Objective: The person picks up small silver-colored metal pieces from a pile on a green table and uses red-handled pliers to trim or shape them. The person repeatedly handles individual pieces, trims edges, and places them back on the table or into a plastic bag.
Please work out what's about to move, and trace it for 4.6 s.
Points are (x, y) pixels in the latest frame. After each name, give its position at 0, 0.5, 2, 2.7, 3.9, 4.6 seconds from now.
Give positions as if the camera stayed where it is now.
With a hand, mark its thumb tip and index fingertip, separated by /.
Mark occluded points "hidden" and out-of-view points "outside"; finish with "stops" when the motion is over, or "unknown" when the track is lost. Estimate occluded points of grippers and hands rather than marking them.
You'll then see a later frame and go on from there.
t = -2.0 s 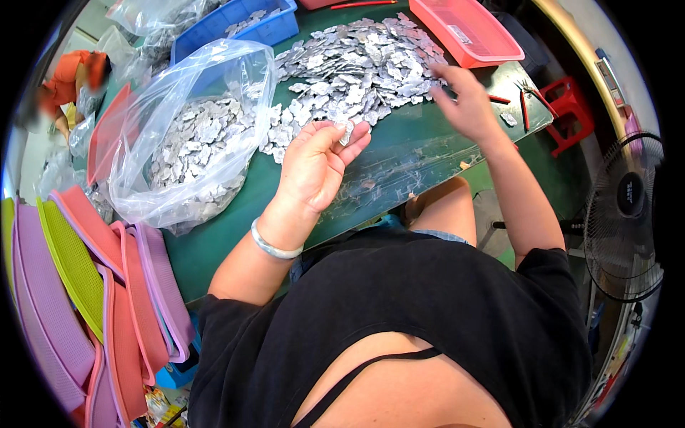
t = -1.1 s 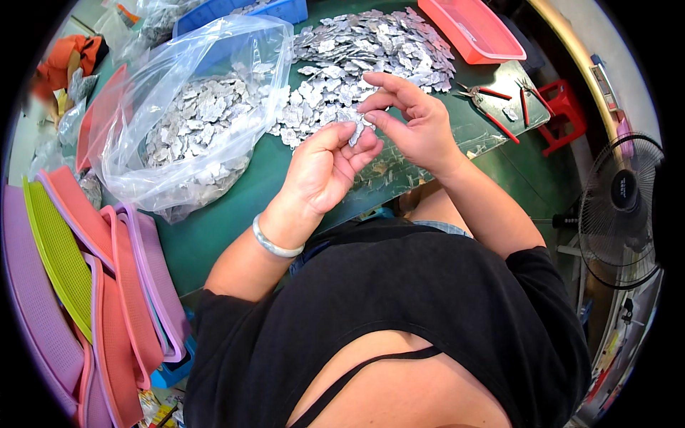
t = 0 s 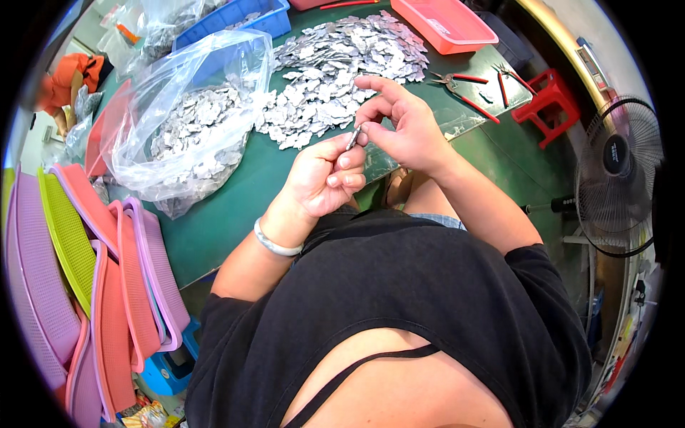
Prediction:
small silver metal piece: (353, 137) (364, 147) (366, 141) (384, 123) (361, 110) (354, 109)
large red-handled pliers: (459, 88) (459, 88) (459, 88) (459, 88) (431, 109) (405, 106)
left hand: (347, 134)/(360, 139) (360, 156)/(362, 165) (372, 145)/(373, 146) (390, 127)/(390, 129) (371, 114)/(370, 118) (360, 112)/(351, 128)
right hand: (367, 126)/(357, 85) (379, 137)/(374, 93) (486, 97)/(497, 71) (502, 91)/(513, 77) (449, 117)/(434, 87) (425, 109)/(406, 80)

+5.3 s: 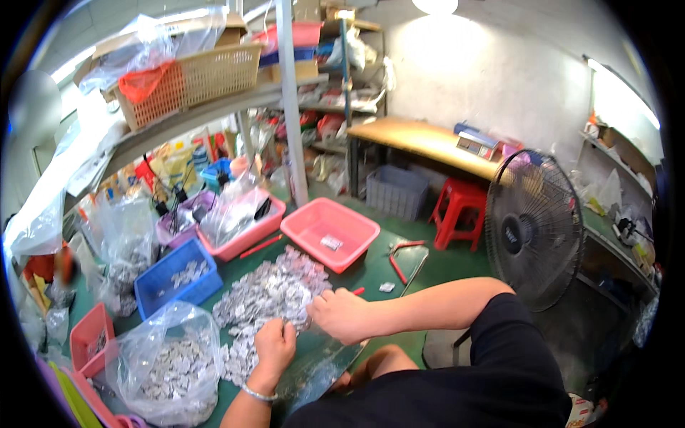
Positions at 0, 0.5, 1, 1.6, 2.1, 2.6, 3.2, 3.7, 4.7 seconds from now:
small silver metal piece: (283, 332) (283, 315) (272, 306) (270, 306) (262, 299) (260, 299) (269, 301) (276, 314) (279, 319)
large red-handled pliers: (332, 303) (321, 299) (306, 314) (299, 313) (297, 314) (314, 318) (312, 316) (308, 311) (307, 311)
left hand: (290, 324)/(283, 333) (288, 317)/(282, 324) (276, 311)/(269, 320) (274, 309)/(271, 316) (267, 303)/(268, 316) (259, 300)/(265, 302) (271, 308)/(271, 297) (271, 307)/(279, 317) (273, 311)/(282, 324)
right hand: (333, 327)/(315, 308) (324, 314)/(301, 296) (330, 320)/(304, 294) (320, 315)/(296, 292) (319, 316)/(295, 292) (316, 329)/(301, 312) (310, 326)/(296, 311) (322, 322)/(306, 299) (315, 324)/(304, 289)

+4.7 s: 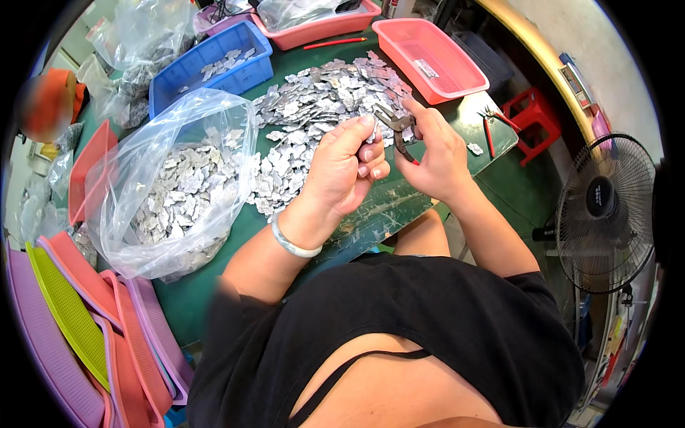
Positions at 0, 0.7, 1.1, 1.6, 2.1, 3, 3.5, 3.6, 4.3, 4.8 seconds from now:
small silver metal piece: (370, 129) (360, 116) (373, 124) (373, 133) (382, 150) (399, 168) (412, 169) (412, 167) (400, 157) (399, 155)
large red-handled pliers: (400, 132) (409, 139) (416, 151) (420, 154) (428, 170) (437, 186) (444, 188) (444, 185) (426, 173) (422, 168)
left hand: (364, 115)/(373, 138) (355, 105)/(364, 125) (372, 118)/(378, 137) (371, 120)/(373, 141) (382, 141)/(376, 163) (400, 155)/(394, 179) (413, 155)/(406, 179) (414, 154)/(407, 178) (400, 143)/(399, 168) (400, 142)/(396, 166)
right hand: (402, 154)/(409, 102) (408, 166)/(400, 112) (417, 182)/(381, 138) (427, 181)/(385, 153) (438, 196)/(393, 174) (455, 207)/(408, 208) (459, 208)/(412, 203) (459, 206)/(413, 203) (418, 193)/(404, 170) (413, 186)/(405, 161)

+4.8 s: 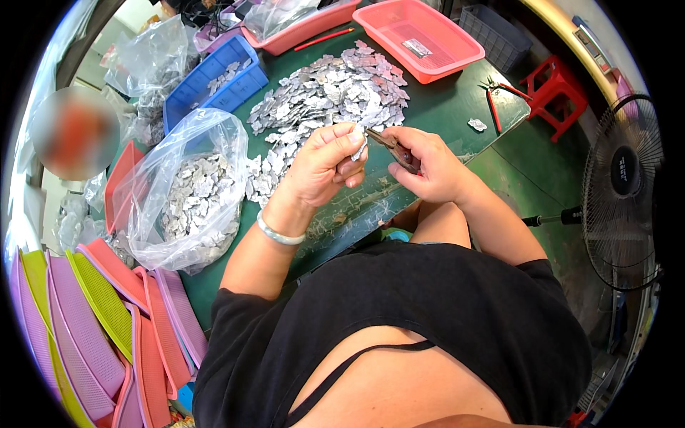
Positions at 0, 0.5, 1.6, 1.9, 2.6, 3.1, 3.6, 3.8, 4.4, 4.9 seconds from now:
small silver metal piece: (360, 143) (365, 142) (367, 145) (366, 148) (361, 136) (360, 138) (345, 132) (338, 134) (334, 146) (321, 159)
large red-handled pliers: (401, 153) (401, 149) (405, 154) (410, 162) (416, 157) (414, 159) (406, 162) (402, 163) (394, 163) (466, 117)
left hand: (358, 130)/(359, 155) (364, 132)/(372, 149) (366, 136)/(373, 153) (366, 139)/(373, 155) (360, 129)/(366, 139) (363, 133)/(365, 139) (353, 134)/(350, 123) (349, 136)/(343, 127) (326, 152)/(329, 137) (326, 163)/(324, 155)
right hand: (393, 172)/(383, 148) (398, 166)/(388, 135) (404, 177)/(388, 141) (405, 185)/(384, 152) stops

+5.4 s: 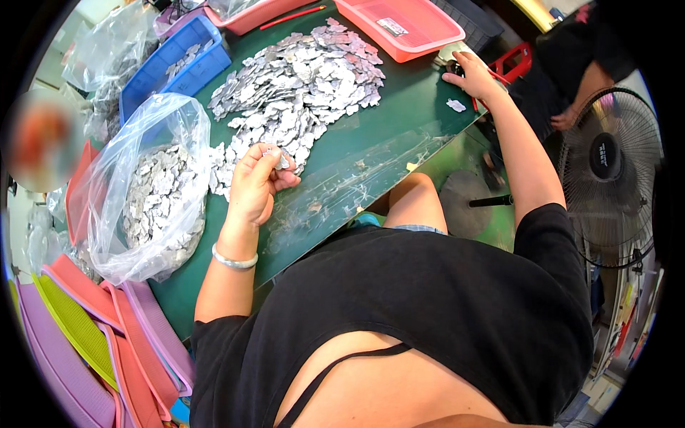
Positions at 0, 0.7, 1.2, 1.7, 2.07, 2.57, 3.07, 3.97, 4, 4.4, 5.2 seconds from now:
small silver metal piece: (280, 159) (287, 171) (292, 176) (297, 176) (294, 179) (300, 183) (296, 186) (294, 186) (293, 186) (294, 186) (292, 192)
small silver metal piece: hidden hidden (334, 100) (314, 147) (305, 168) hidden hidden hidden hidden hidden hidden
small silver metal piece: hidden hidden hidden hidden hidden hidden (326, 123) (299, 158) (299, 158) (301, 167) hidden
small silver metal piece: hidden hidden hidden hidden hidden hidden hidden hidden hidden (335, 119) (304, 169)
left hand: (274, 152)/(280, 152) (285, 168)/(295, 150) (294, 166)/(303, 157) (297, 159)/(308, 150) (293, 158)/(301, 158) (296, 162)/(303, 159) (299, 167)/(307, 155) (294, 158)/(298, 159) (293, 158)/(298, 159) (287, 160)/(298, 157) (294, 162)/(297, 159)
right hand: (446, 76)/(454, 53) (350, 109)/(334, 96) (353, 111)/(334, 96) (320, 140)/(311, 117) (343, 122)/(331, 102) (333, 142)/(330, 109) (333, 141)/(326, 115) (336, 121)/(330, 101) (337, 121)/(330, 101) (344, 121)/(337, 100) (334, 121)/(322, 97)

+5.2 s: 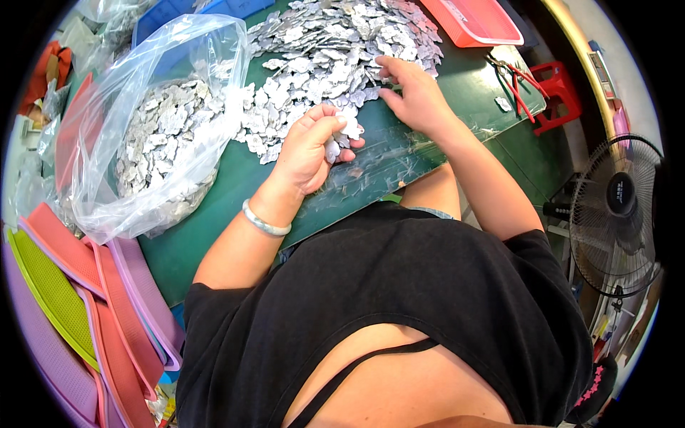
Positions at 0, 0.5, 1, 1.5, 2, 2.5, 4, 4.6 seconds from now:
small silver metal piece: hidden hidden (354, 114) (343, 116) (342, 131) hidden hidden hidden
small silver metal piece: hidden hidden hidden hidden (379, 89) (359, 114) hidden hidden
right hand: (387, 86)/(381, 58) (391, 81)/(382, 56) (374, 101)/(364, 75) (382, 98)/(374, 70) (389, 83)/(387, 63) (373, 97)/(367, 76) (374, 118)/(367, 86) (377, 111)/(364, 88)

